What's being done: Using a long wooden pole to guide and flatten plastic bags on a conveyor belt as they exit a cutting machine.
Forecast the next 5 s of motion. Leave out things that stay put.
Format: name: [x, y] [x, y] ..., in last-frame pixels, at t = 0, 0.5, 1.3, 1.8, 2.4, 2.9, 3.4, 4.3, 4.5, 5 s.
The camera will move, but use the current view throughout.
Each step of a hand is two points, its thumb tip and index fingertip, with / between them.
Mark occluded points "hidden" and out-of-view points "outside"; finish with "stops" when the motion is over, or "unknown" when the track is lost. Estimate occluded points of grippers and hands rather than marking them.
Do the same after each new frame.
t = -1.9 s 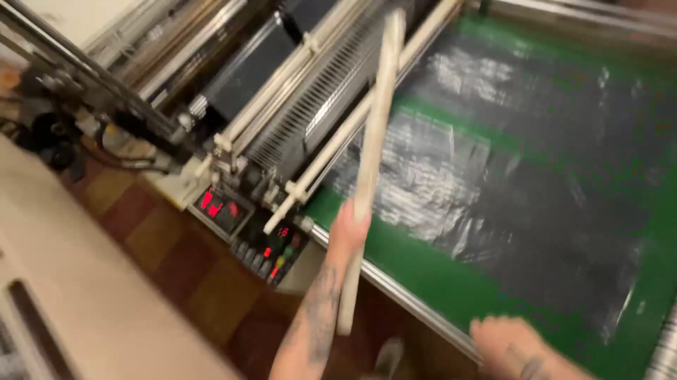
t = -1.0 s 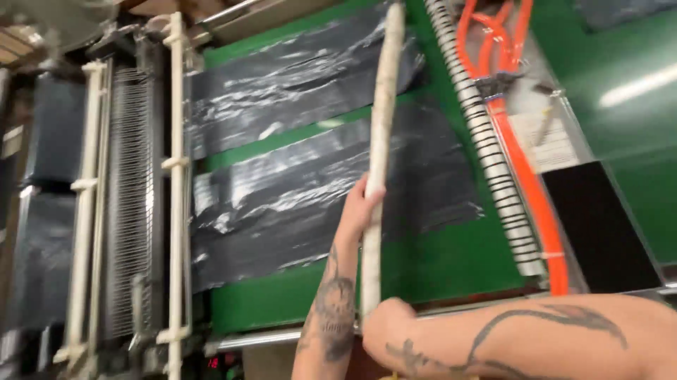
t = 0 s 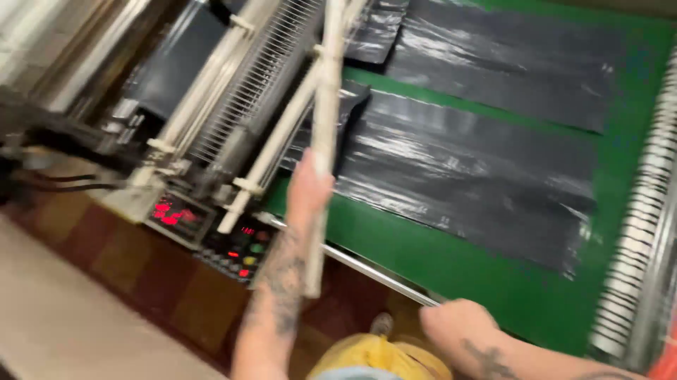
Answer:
long pale wooden pole: [324, 137] [513, 192] [303, 173] [332, 149] [488, 181] [310, 161] [295, 117] [484, 162] [426, 131] [329, 120]
left hand: [327, 178]/[310, 149] [518, 200]/[522, 184] [307, 220]/[289, 202] [337, 165]/[321, 144] [478, 200]/[479, 176] [318, 240]/[301, 218] [289, 150]/[279, 126] [483, 185]/[471, 162] [435, 202]/[420, 169] [305, 209]/[300, 193]
right hand: [449, 343]/[442, 338] [420, 350]/[421, 358] [435, 313]/[436, 328] [422, 331]/[417, 332] [426, 337]/[417, 335] [433, 293]/[430, 292] [387, 230]/[387, 229] [422, 284]/[426, 282] [430, 291]/[444, 279] [362, 251]/[373, 241]

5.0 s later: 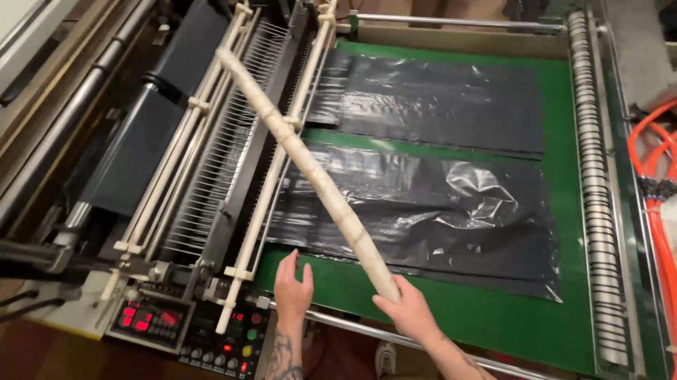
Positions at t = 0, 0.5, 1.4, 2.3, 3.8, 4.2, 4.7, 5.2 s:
long pale wooden pole: [316, 176] [508, 192] [291, 173] [540, 217] [487, 195] [503, 225] [361, 167] [379, 187]
left hand: [306, 266]/[297, 251] [486, 263]/[483, 248] [320, 268]/[316, 266] [439, 254]/[433, 242] [428, 243]/[423, 233] [439, 269]/[434, 259] [328, 276]/[325, 282] [319, 273]/[320, 274]
right hand: [376, 298]/[382, 285] [490, 275]/[498, 276] [372, 310]/[372, 290] [504, 295]/[502, 296] [455, 278]/[469, 275] [472, 313]/[461, 292] [387, 320]/[396, 294] [389, 290]/[393, 273]

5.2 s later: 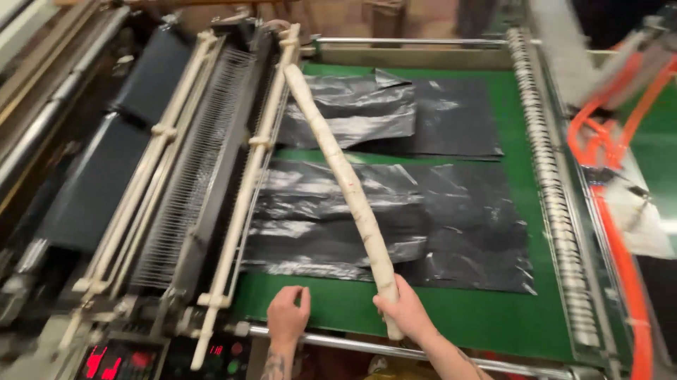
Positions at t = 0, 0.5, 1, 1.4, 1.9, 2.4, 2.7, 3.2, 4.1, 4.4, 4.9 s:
long pale wooden pole: [355, 198] [495, 198] [442, 205] [349, 207] [456, 182] [492, 216] [446, 201] [345, 183] [306, 200] [333, 200] [355, 212]
left hand: [305, 291]/[305, 292] [435, 270]/[427, 259] [338, 281]/[333, 274] [303, 295]/[299, 298] [297, 298]/[297, 303] [301, 297]/[298, 302] [304, 296]/[301, 301] [304, 289]/[303, 305] [300, 294]/[299, 306] [295, 297]/[294, 309] [304, 299]/[301, 315]
right hand: [376, 298]/[378, 282] [498, 273]/[489, 280] [418, 358]/[411, 337] [372, 317]/[372, 290] [441, 274]/[454, 268] [461, 314]/[458, 296] [436, 309]/[441, 300] [386, 307]/[393, 290] [414, 352]/[423, 328] [405, 350]/[418, 326] [414, 337]/[421, 315]

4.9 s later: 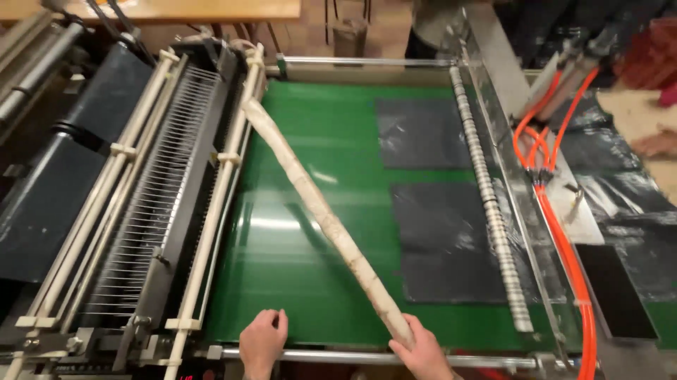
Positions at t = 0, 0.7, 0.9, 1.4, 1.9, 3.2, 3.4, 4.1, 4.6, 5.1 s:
long pale wooden pole: [329, 223] [319, 207] [392, 202] [425, 217] [403, 246] [394, 185] [438, 195] [321, 219] [290, 209] [450, 191]
left hand: [281, 314]/[279, 330] [283, 309]/[272, 304] [281, 310]/[273, 308] [283, 307]/[277, 306] [283, 301]/[280, 314] [274, 306]/[272, 306] [276, 309]/[274, 311] [277, 311]/[273, 314] stops
right hand: [391, 342]/[397, 320] [340, 284]/[343, 277] [387, 277]/[396, 275] [425, 315]/[414, 299] [402, 317]/[401, 286] [399, 266]/[410, 269] [443, 269]/[448, 273] [341, 323]/[346, 300] [306, 301]/[313, 286] [457, 256]/[453, 262]

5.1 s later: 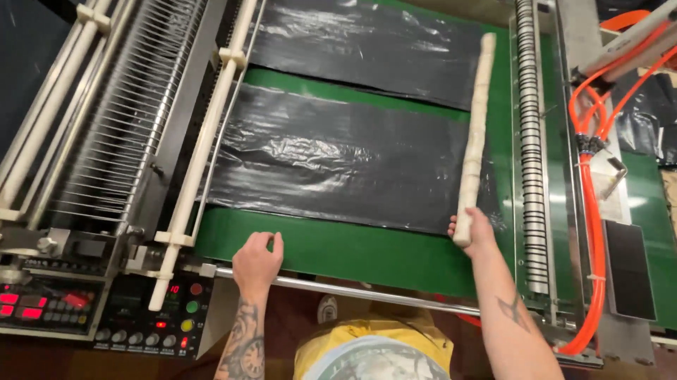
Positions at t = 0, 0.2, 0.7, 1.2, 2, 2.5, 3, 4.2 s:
long pale wooden pole: [476, 140] [449, 156] [348, 148] [375, 136] [305, 164] [289, 165] [375, 138] [243, 132]
left hand: [279, 237]/[275, 239] [280, 235]/[274, 238] [281, 234]/[275, 239] [280, 233]/[273, 238] [283, 236]/[276, 241] [281, 234]/[275, 238] [285, 234]/[277, 235] [265, 213]/[228, 185]
right hand: [466, 207]/[458, 212] [410, 243]/[403, 225] [354, 241]/[358, 217] [329, 226]/[337, 216] [376, 240]/[384, 219] [340, 256]/[338, 232] [367, 218]/[378, 207] [406, 246]/[423, 231]

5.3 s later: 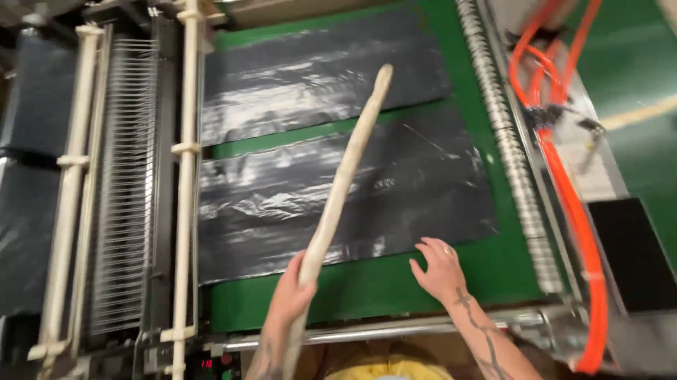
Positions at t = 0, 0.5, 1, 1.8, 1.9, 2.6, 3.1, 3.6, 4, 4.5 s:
long pale wooden pole: [330, 216] [219, 232] [287, 175] [258, 228] [232, 234] [243, 203] [428, 176] [281, 249] [220, 247] [354, 174]
left hand: [312, 283]/[307, 252] [254, 300]/[223, 284] [305, 208]/[280, 190] [273, 312]/[249, 291] [267, 309]/[240, 294] [263, 226]/[244, 209] [431, 201]/[417, 177] [296, 319]/[275, 298] [250, 283]/[220, 274] [366, 189]/[347, 178]
right hand: [413, 261]/[417, 245] [412, 259]/[417, 238] [410, 259]/[413, 255] [407, 255]/[414, 235] [407, 256]/[414, 239] [409, 254]/[408, 243] [416, 251]/[426, 230] [410, 253]/[419, 234] [403, 251]/[412, 235] [392, 276]/[390, 257]

